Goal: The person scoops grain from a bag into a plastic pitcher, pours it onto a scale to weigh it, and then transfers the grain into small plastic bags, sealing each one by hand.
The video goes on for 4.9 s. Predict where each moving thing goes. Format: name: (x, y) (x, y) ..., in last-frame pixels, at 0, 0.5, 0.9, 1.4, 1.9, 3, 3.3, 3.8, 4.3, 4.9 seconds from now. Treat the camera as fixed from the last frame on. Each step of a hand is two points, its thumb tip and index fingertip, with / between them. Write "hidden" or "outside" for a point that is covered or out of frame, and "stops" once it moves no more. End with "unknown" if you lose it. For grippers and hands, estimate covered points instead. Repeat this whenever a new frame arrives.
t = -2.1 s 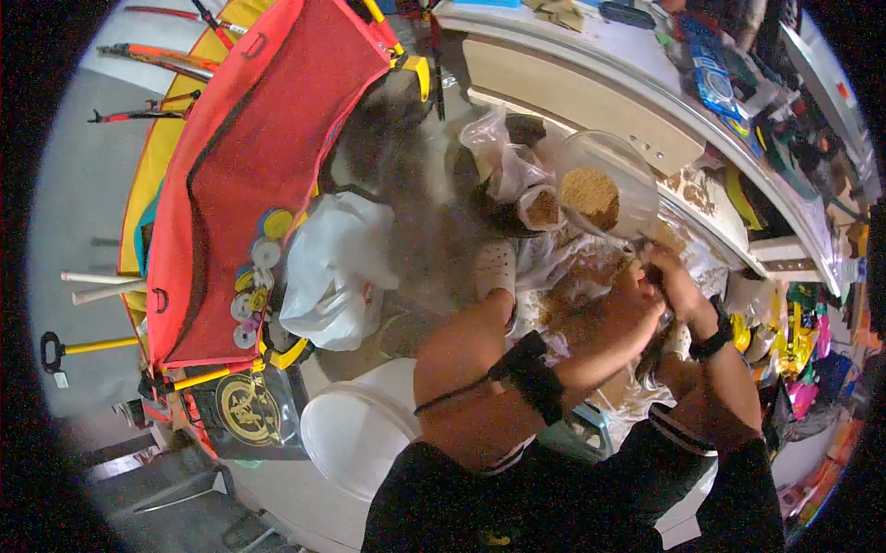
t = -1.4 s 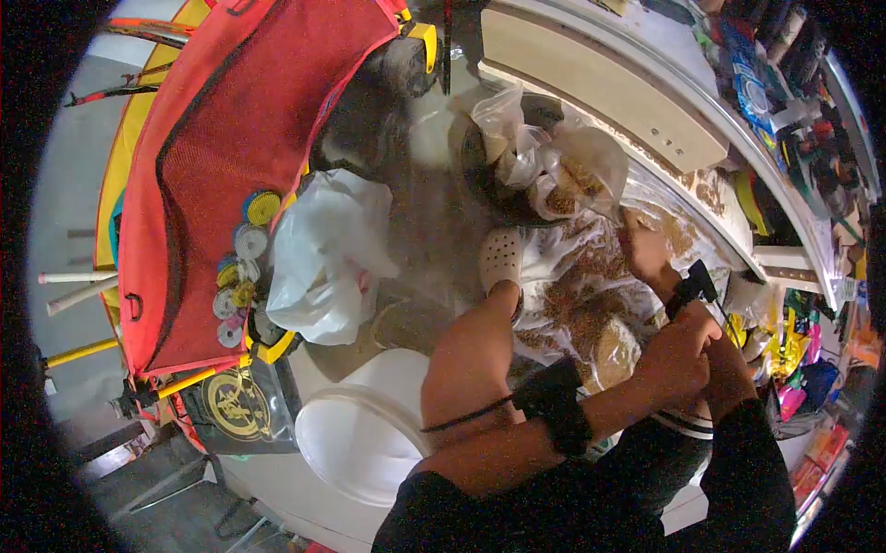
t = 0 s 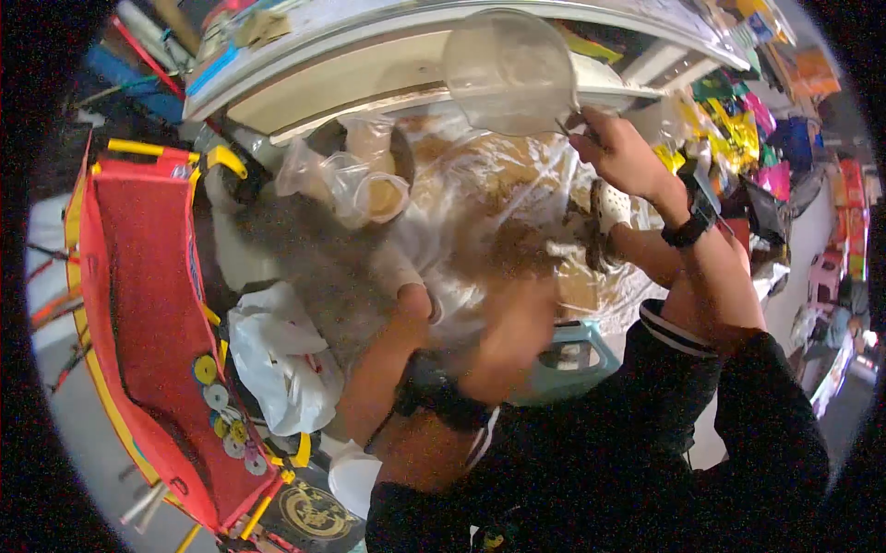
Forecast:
clear plastic pitcher: (509, 75) (555, 164) (578, 152) (578, 135) (592, 118) (545, 131) (432, 113) (271, 129) (241, 165) (259, 168)
clear plastic bag of grain: hidden hidden hidden hidden hidden hidden hidden (444, 179) (454, 191) (382, 308)
dark round basin: (349, 180) (349, 180) (349, 180) (349, 180) (353, 183) (489, 247) (466, 266) stops
left hand: (541, 305)/(541, 299) (530, 287)/(533, 277) (532, 277)/(533, 265) (401, 224)/(417, 236) (378, 229)/(385, 231) (556, 227)/(548, 213) (530, 203)/(526, 160) (358, 194)/(385, 196) (303, 226)/(330, 223) (346, 257)/(361, 251)
right hand: (576, 138)/(576, 127) (635, 189)/(636, 183) (647, 183)/(650, 177) (653, 174)/(654, 164) (665, 162)/(668, 152) (636, 168)/(634, 172) (556, 189)/(538, 215) (481, 234)/(470, 208) (503, 231)/(497, 222) (539, 218)/(534, 212)

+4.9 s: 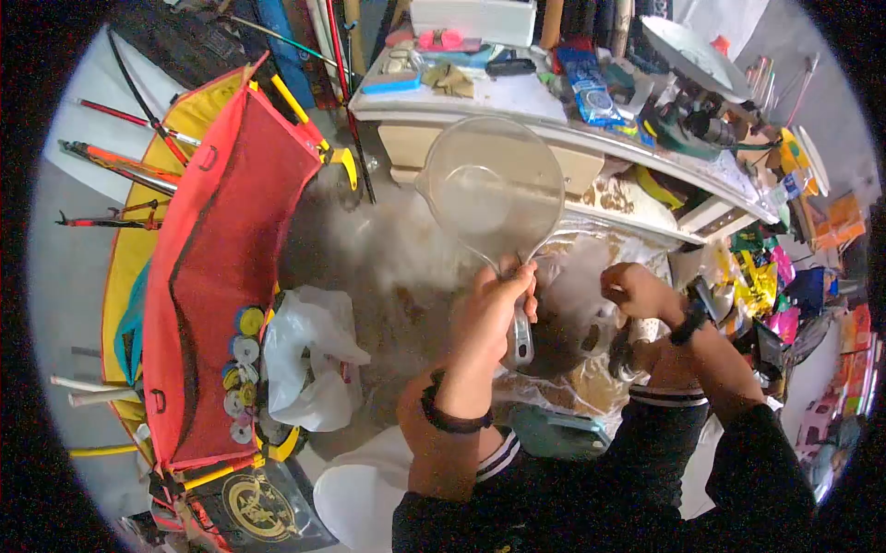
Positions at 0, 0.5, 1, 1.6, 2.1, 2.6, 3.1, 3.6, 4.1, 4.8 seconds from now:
clear plastic pitcher: (493, 188) (593, 220) (624, 239) (651, 260) (653, 272) (675, 295) (677, 300) (674, 309) (671, 311) (650, 288)
clear plastic bag of grain: (576, 288) (722, 186) (675, 263) (721, 286) (740, 304) (736, 376) (736, 358) (742, 348) (741, 341) (707, 328)
left hand: (529, 267)/(531, 269) (606, 302)/(604, 312) (634, 320)/(629, 331) (648, 333)/(639, 342) (650, 337)/(640, 344) (650, 353)/(639, 357) (650, 357)/(637, 365) (655, 360)/(639, 368) (650, 361)/(637, 368) (629, 347)/(617, 351)
right hand: (615, 299)/(612, 294) (810, 136)/(783, 111) (668, 255)/(676, 203) (650, 304)/(662, 272) (696, 325)/(698, 279) (727, 379)/(701, 347) (755, 366)/(725, 339) (763, 353)/(734, 319) (758, 340)/(740, 316) (705, 316)/(707, 307)

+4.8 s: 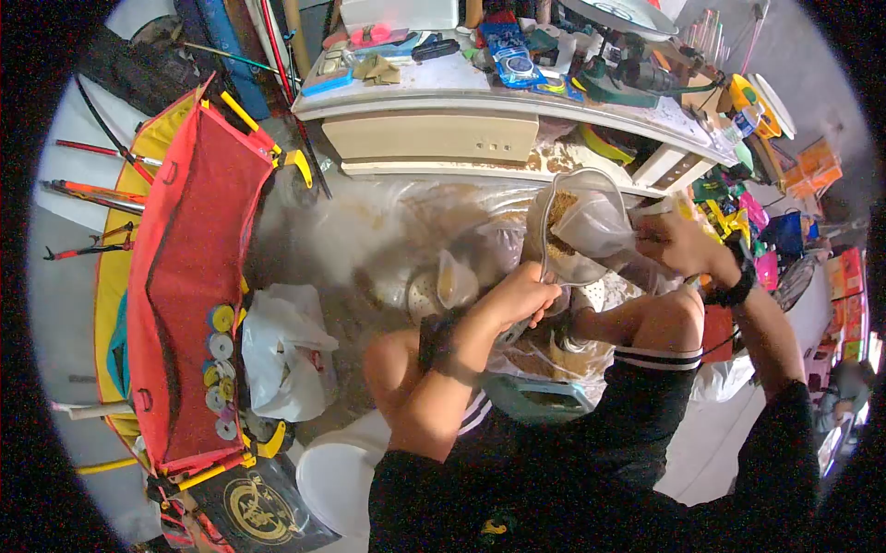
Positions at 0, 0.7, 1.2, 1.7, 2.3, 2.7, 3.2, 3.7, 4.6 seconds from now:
clear plastic pitcher: (574, 227) (562, 219) (539, 215) (484, 203) (484, 198) (560, 193) (626, 201) (741, 32) outside
clear plastic bag of grain: (616, 242) (592, 249) (589, 242) (558, 261) (539, 292) hidden hidden hidden hidden
left hand: (562, 289)/(550, 295) (546, 285)/(538, 294) (530, 278)/(522, 287) (481, 260)/(476, 269) (480, 258)/(475, 268) (557, 259)/(559, 266) (632, 277)/(633, 276) (607, 308)/(610, 299) (622, 275)/(624, 261)
right hand: (640, 247)/(645, 240) (606, 252)/(592, 229) (606, 231)/(599, 223) (585, 247)/(569, 237) (531, 314)/(524, 313) (540, 320)/(527, 305) (641, 310)/(621, 311) (757, 81)/(759, 99) (703, 83)/(694, 88)

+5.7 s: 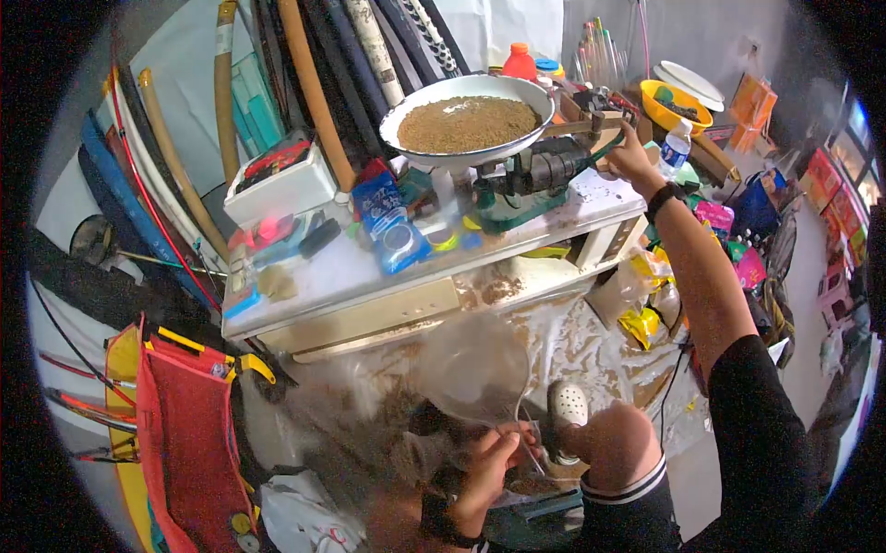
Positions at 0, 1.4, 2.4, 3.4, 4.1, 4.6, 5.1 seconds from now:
clear plastic pitcher: (475, 368) (523, 360) (496, 428) (506, 439) (503, 458) (498, 464) (489, 467)
left hand: (515, 436)/(524, 427) (524, 431)/(532, 427) (504, 502)/(514, 498) (515, 514)/(522, 506) (513, 530)/(519, 520) (510, 532)/(514, 525) (504, 532)/(509, 525)
right hand: (606, 148)/(618, 123) (595, 447)/(601, 414) (547, 167)/(541, 125) (624, 396)/(620, 399) (622, 399)/(619, 396) (624, 396)/(619, 396) (630, 388)/(626, 380)

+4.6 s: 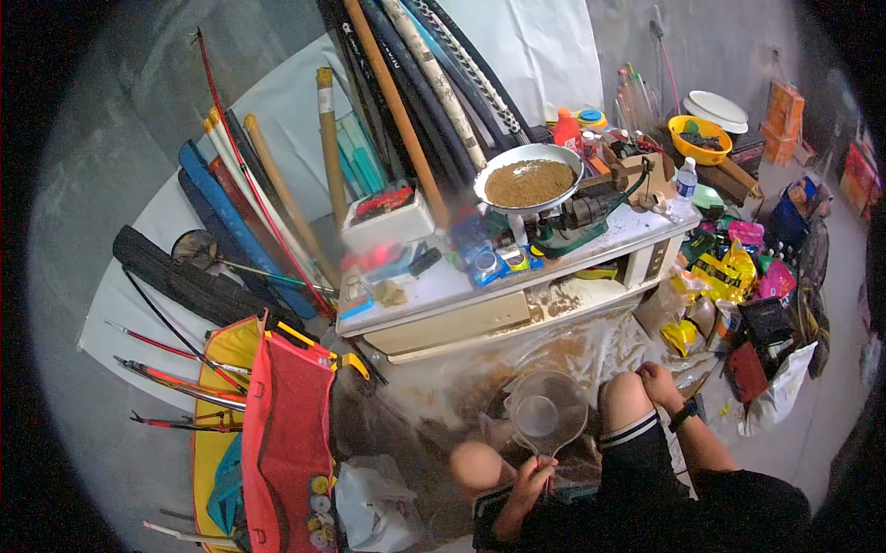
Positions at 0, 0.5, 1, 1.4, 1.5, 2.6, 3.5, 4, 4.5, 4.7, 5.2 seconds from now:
clear plastic pitcher: (547, 411) (541, 415) (540, 414) (535, 420) (534, 419) (556, 457) (546, 445) (542, 433) stops
white enamel scale pan: (529, 178) (529, 178) (527, 179) (531, 178) (532, 167) (599, 367) (594, 362) (594, 345) (593, 345) (590, 348) (583, 346)
left hand: (551, 467)/(555, 462) (547, 470)/(551, 466) (555, 470)/(554, 467) (552, 479)/(543, 474) (553, 482)/(542, 474) (576, 514)/(560, 496) (569, 497)/(567, 487) (563, 485)/(563, 475) stops
right hand: (642, 370)/(640, 373) (644, 363)/(643, 358) (578, 177)/(574, 198) (563, 183)/(561, 185) (570, 183)/(566, 183) (642, 413)/(639, 400) (631, 415)/(627, 397) (632, 401)/(629, 385) (632, 398)/(628, 379) (626, 400)/(622, 378) (619, 399)/(617, 377)

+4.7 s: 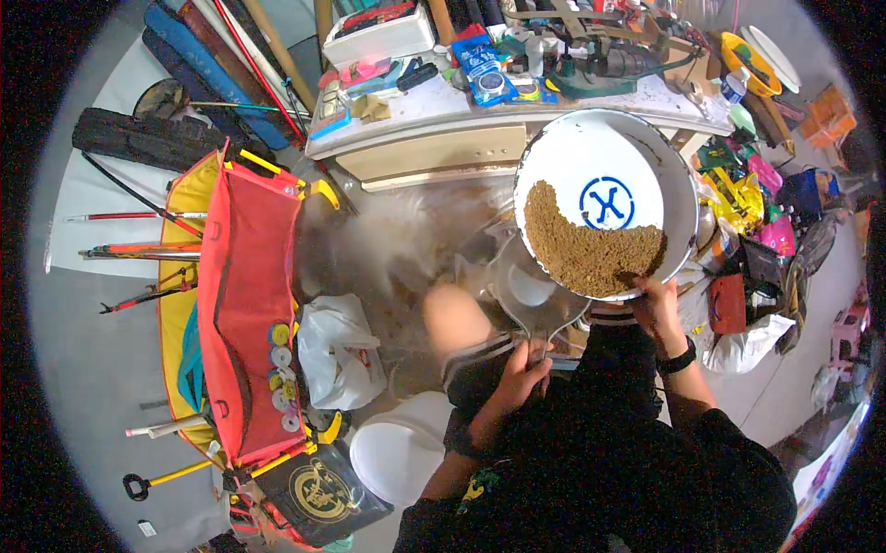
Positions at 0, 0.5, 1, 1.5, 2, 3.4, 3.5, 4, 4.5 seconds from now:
white enamel scale pan: (606, 205) (598, 200) (592, 197) stops

